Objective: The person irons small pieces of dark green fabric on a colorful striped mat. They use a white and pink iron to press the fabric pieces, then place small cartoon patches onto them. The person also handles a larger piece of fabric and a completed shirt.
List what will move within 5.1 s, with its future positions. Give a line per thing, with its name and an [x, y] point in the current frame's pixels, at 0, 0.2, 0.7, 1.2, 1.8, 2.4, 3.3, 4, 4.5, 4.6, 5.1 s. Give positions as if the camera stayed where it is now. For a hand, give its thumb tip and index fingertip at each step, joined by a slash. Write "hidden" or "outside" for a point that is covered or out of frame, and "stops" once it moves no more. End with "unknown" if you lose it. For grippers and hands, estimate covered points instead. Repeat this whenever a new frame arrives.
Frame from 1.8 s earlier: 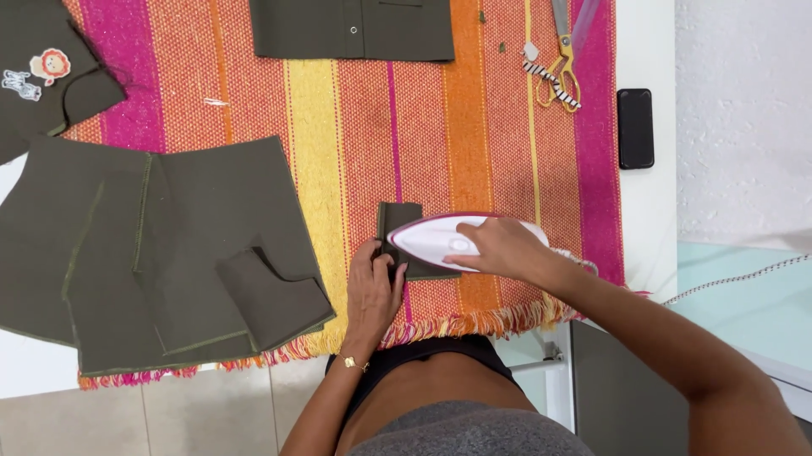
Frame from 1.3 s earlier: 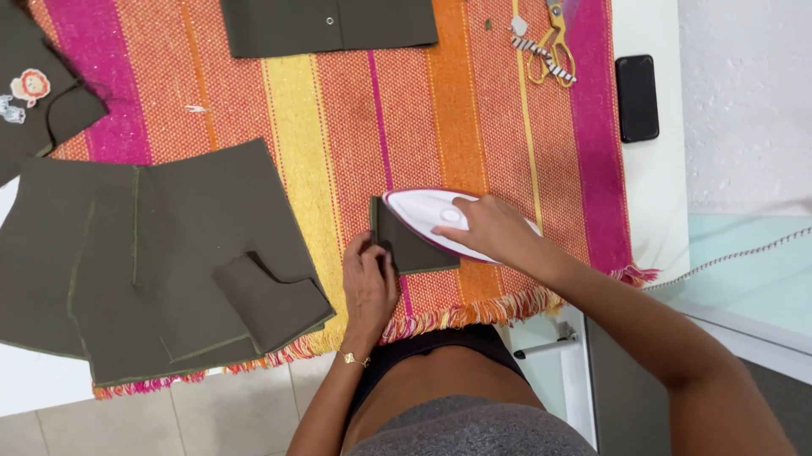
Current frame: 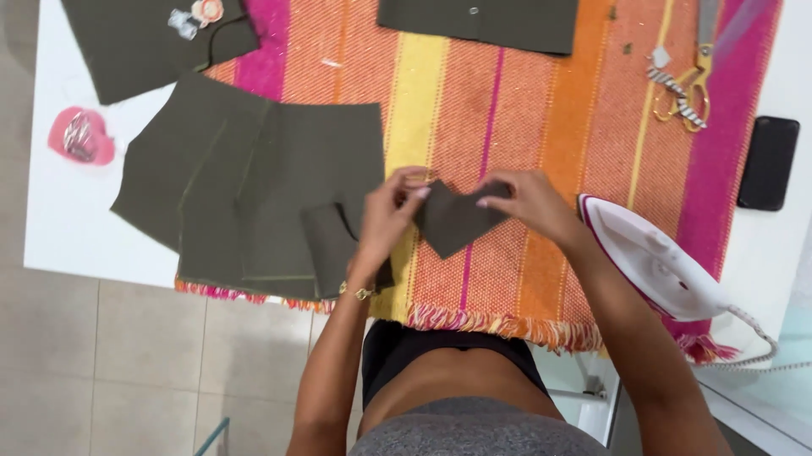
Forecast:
white and pink iron: [652, 257] [652, 257] [652, 257] [652, 257] [652, 257] [652, 257] [645, 252] [590, 275] [580, 266] stops
small dark green fabric piece: [457, 218] [447, 206] [454, 202] stops
small dark green fabric piece: [335, 250] [342, 261] [344, 268] [448, 260] [501, 274] [513, 263] [524, 265] stops
left hand: [425, 193]/[425, 168] [342, 213]/[338, 188] [333, 240]/[335, 230] [466, 227]/[463, 223] [509, 239]/[502, 235] [538, 222]/[535, 215] [519, 244]/[529, 228] [521, 248]/[517, 232] stops
right hand: [483, 212]/[478, 194] [461, 179]/[462, 159] [356, 263]/[360, 251] [461, 257]/[470, 247] [508, 250]/[512, 245] [518, 271]/[523, 247] [635, 251]/[662, 234] [585, 288]/[607, 277] [573, 266]/[596, 264] [570, 260]/[593, 260] [574, 262]/[594, 253]

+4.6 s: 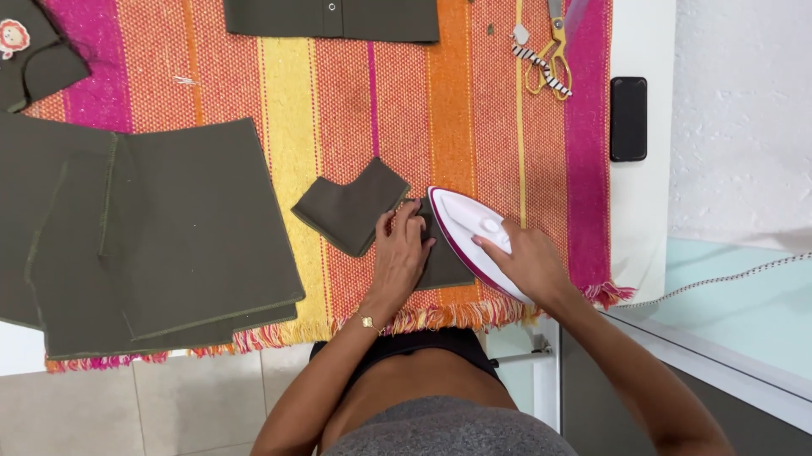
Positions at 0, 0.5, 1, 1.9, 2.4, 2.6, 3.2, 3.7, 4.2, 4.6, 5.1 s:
white and pink iron: [485, 242] [484, 245] [488, 248] [551, 216] [551, 216] [550, 217] [551, 217] [553, 218] [578, 187] [601, 192] [600, 194]
small dark green fabric piece: [350, 209] [350, 209] [350, 209] [350, 209] [350, 209] [350, 209] [350, 209] [350, 209] [372, 208] [358, 210] [352, 218]
left hand: [433, 241]/[424, 232] [433, 237]/[425, 227] [429, 237]/[422, 228] [389, 280]/[391, 276] [364, 290]/[369, 286] [363, 288]/[367, 283] [364, 287]/[367, 280] [363, 287]/[365, 280] [363, 216]/[348, 192] [368, 195]/[354, 180] [361, 200]/[362, 201]
right hand: [476, 243]/[500, 237] [479, 244]/[499, 231] [478, 246]/[497, 229] [567, 224]/[581, 211] [565, 227]/[597, 184] [565, 226]/[590, 174] [564, 228]/[595, 181] [563, 229]/[586, 179] [588, 204]/[608, 173] [575, 213]/[626, 199] [566, 257]/[601, 253]

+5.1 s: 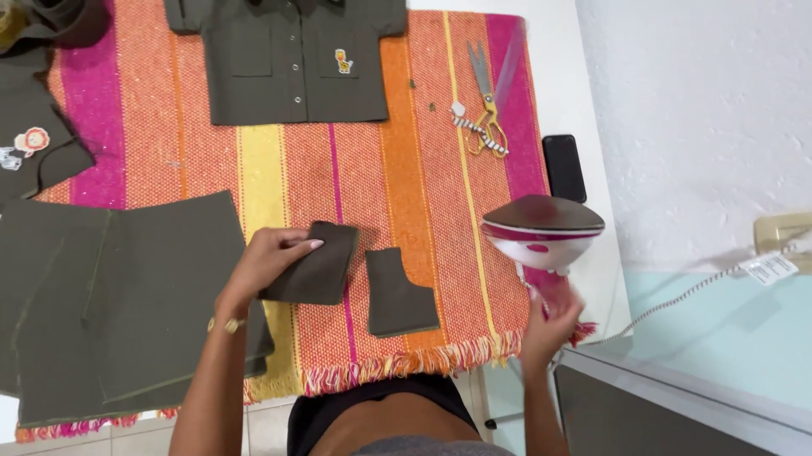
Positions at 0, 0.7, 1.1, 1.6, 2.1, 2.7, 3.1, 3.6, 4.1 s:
small dark green fabric piece: [317, 267] [314, 308] [317, 301] stops
small dark green fabric piece: [398, 298] [401, 289] [396, 283] stops
orange lion patch: [32, 139] [32, 139] [32, 139] [63, 140] [266, 247] [334, 287] [329, 309] stops
white zebra patch: [9, 158] [9, 158] [10, 153] [74, 157] [280, 264] [404, 288] [392, 298] stops
left hand: [323, 249]/[325, 251] [302, 280]/[303, 268] [38, 146]/[10, 141] [76, 137]/[46, 135] [269, 250]/[265, 241] [338, 287]/[334, 285] [323, 315]/[325, 304] [320, 313]/[313, 316] [318, 315]/[311, 307]
right hand: [523, 293]/[553, 287] [398, 267]/[406, 252] [400, 277]/[416, 261] [366, 312]/[377, 296] [304, 297]/[307, 278] [418, 290]/[417, 282] [393, 287]/[397, 285] [397, 289]/[409, 287] [424, 309]/[433, 308]

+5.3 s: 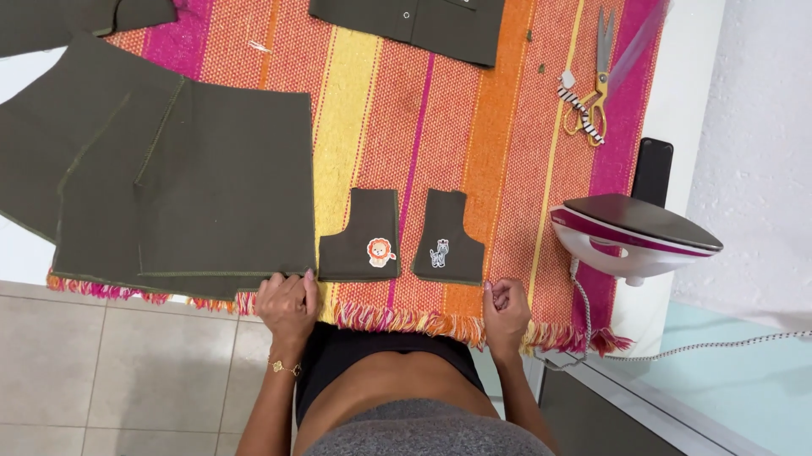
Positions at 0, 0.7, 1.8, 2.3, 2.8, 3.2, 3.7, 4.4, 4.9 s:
small dark green fabric piece: [364, 239] [364, 239] [364, 239] [364, 239] [364, 239] [364, 239] [364, 239] [436, 142] [444, 122]
small dark green fabric piece: [447, 241] [443, 236] [449, 224] [328, 153] [354, 108] [342, 97] [342, 88] [342, 99] [339, 95]
orange lion patch: [379, 251] [379, 251] [379, 251] [379, 251] [379, 251] [379, 251] [379, 247] [449, 155] [456, 134]
white zebra patch: [439, 253] [440, 251] [439, 238] [320, 167] [341, 121] [330, 110] stops
left hand: [307, 270]/[307, 299] [307, 269]/[306, 299] [309, 270]/[307, 299] [294, 252]/[290, 281] [329, 96]/[316, 84] [321, 87]/[313, 80] [318, 66]/[307, 64] [323, 83]/[313, 68] [326, 72]/[313, 70]
right hand: [489, 286]/[497, 292] [439, 260]/[455, 231] [455, 210]/[459, 197] [333, 131]/[336, 128] [358, 89]/[365, 77] [399, 150]/[410, 133] [383, 237]/[393, 232] [455, 138]/[466, 129] [467, 115]/[477, 112]

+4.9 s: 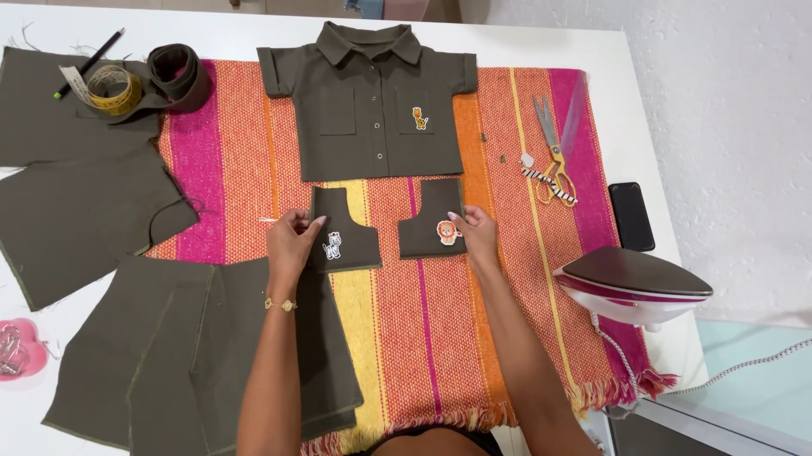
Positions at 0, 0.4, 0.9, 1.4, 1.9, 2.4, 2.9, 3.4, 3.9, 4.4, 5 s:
small dark green fabric piece: [434, 223] [434, 221] [398, 218] [346, 224] stops
small dark green fabric piece: [340, 234] [340, 232] [297, 240] [274, 268] [425, 224] [437, 220] stops
orange lion patch: [448, 232] [446, 230] [410, 227] [358, 233] stops
white zebra patch: [332, 246] [333, 244] [288, 255] [262, 287] [416, 238] [429, 230] stops
left hand: [325, 221]/[313, 222] [327, 221]/[316, 220] [292, 237]/[282, 228] [261, 267]/[250, 257] [409, 221]/[397, 206] [417, 224]/[408, 215] [412, 235]/[411, 227] [417, 320]/[426, 320] [417, 320]/[425, 319] [418, 318]/[424, 313] [362, 249]/[343, 232]
right hand: [453, 213]/[460, 206] [451, 211]/[458, 204] [405, 220]/[413, 201] [371, 226]/[384, 204] [442, 236]/[449, 220] [456, 229]/[464, 214] [462, 224]/[470, 215] [487, 232]/[492, 219] [483, 241]/[489, 229] [482, 241]/[487, 228] [432, 240]/[439, 217]

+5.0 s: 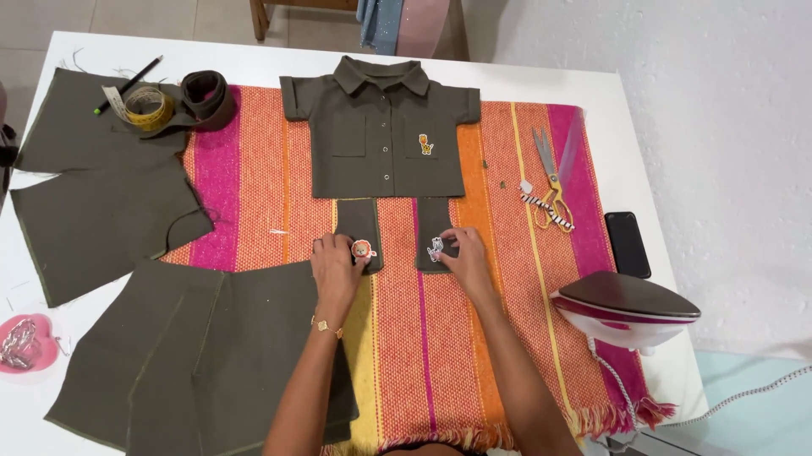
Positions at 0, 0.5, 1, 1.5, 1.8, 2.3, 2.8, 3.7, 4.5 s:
orange lion patch: [362, 250] [343, 253] [342, 253] [342, 252] [342, 252] [342, 252] [342, 252] [348, 256] [355, 344]
white zebra patch: [435, 248] [442, 250] [449, 249] [448, 248] [448, 248] [448, 248] [448, 248] [443, 259] [372, 359]
left hand: [366, 265]/[350, 247] [340, 254]/[337, 250] [340, 255]/[330, 250] [388, 306]/[389, 305] [414, 330]/[413, 333] [414, 329]/[412, 334] [414, 327]/[412, 333] [352, 256]/[342, 241] [358, 246]/[325, 224]
right hand: [434, 259]/[442, 237] [447, 246]/[450, 238] [453, 247]/[457, 238] [457, 243]/[471, 232] [493, 254]/[495, 249] [487, 253]/[491, 248] [479, 253]/[486, 248] [436, 262]/[446, 249] [454, 252]/[483, 233]

